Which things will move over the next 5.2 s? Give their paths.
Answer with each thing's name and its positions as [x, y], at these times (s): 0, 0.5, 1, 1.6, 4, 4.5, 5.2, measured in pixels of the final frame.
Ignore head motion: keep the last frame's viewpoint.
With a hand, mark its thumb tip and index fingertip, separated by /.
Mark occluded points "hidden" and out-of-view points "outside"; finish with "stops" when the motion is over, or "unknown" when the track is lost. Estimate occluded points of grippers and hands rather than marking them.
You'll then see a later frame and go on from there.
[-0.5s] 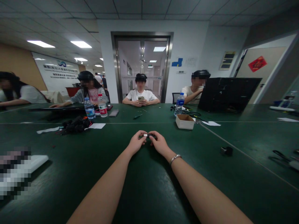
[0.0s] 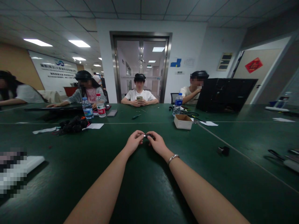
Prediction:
small black connector with metal tip: [145, 136] [146, 136] [146, 135] [146, 136] [61, 153] hidden hidden
left hand: [145, 135]/[144, 135] [145, 134]/[144, 136] [145, 134]/[144, 131] [144, 133]/[144, 134] [66, 153]/[65, 154] [60, 156]/[60, 158] [72, 149]/[71, 145]
right hand: [148, 136]/[146, 135] [148, 137]/[146, 135] [148, 136]/[146, 135] [146, 138]/[145, 135] [208, 144]/[213, 142] [208, 147]/[208, 148] [152, 145]/[150, 143]

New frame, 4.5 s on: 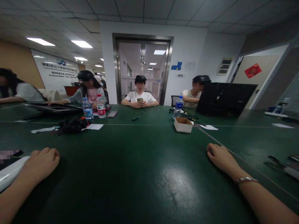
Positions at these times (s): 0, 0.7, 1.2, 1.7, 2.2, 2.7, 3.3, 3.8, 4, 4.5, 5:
small black plug adapter: hidden hidden [152, 147] [147, 141] stops
left hand: [58, 157]/[57, 159] [70, 150]/[69, 146] [152, 152]/[150, 146] [146, 141]/[145, 137] [146, 143]/[147, 141] [145, 141]/[145, 141] [145, 143]/[145, 140] [144, 142]/[144, 140] [144, 141]/[143, 137] [145, 143]/[145, 137] [146, 144]/[145, 139]
right hand: [208, 151]/[208, 153] [152, 147]/[150, 146] [155, 140]/[152, 138] [145, 146]/[145, 141] [148, 146]/[145, 141] stops

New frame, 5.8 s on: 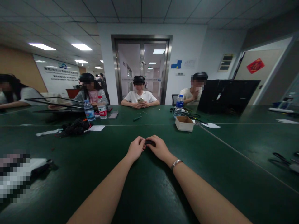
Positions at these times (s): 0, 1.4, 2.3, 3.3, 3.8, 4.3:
right hand: [149, 144]/[145, 141] [148, 141]/[149, 138] [150, 138]/[150, 138] [150, 138]/[150, 138] [150, 138]/[150, 137] [150, 141]/[150, 136]

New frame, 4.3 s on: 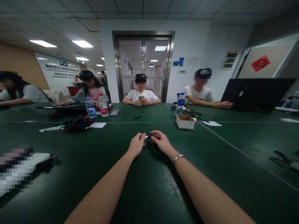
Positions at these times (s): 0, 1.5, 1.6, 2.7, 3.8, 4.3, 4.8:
small black connector with metal tip: [47, 162] [47, 162] [47, 162] hidden [149, 142] stops
small black plug adapter: [149, 138] [150, 139] [149, 140] hidden hidden [222, 144] [222, 147]
right hand: [151, 138]/[150, 134] [151, 143]/[147, 137] [151, 144]/[145, 139] [222, 139]/[221, 140] [218, 140]/[218, 144] [223, 138]/[220, 143] [217, 145]/[221, 148]

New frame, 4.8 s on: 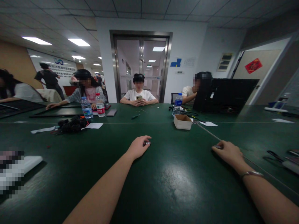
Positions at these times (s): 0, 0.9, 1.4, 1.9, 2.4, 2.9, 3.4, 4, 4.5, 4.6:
small black connector with metal tip: [146, 143] [145, 135] [137, 136] [146, 136] stops
small black plug adapter: [219, 147] [226, 153] stops
left hand: [150, 145]/[153, 139] [146, 129]/[146, 130] [133, 130]/[133, 130] [145, 134]/[142, 130] [145, 135]/[146, 133] [144, 136]/[145, 134] stops
right hand: [214, 145]/[218, 148] [180, 141]/[179, 141] [137, 142]/[139, 140] [147, 136]/[147, 134] [147, 138]/[147, 135] stops

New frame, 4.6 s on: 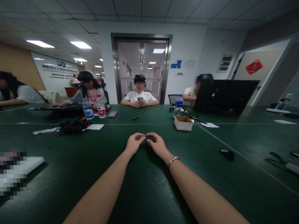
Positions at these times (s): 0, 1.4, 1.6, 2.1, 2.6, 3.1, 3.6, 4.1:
left hand: [146, 138]/[145, 136] [145, 136]/[144, 134] [144, 135]/[144, 137] [146, 138]/[146, 137] [143, 135]/[143, 136] [145, 138]/[144, 136] [145, 136]/[145, 137] [143, 133]/[143, 142]

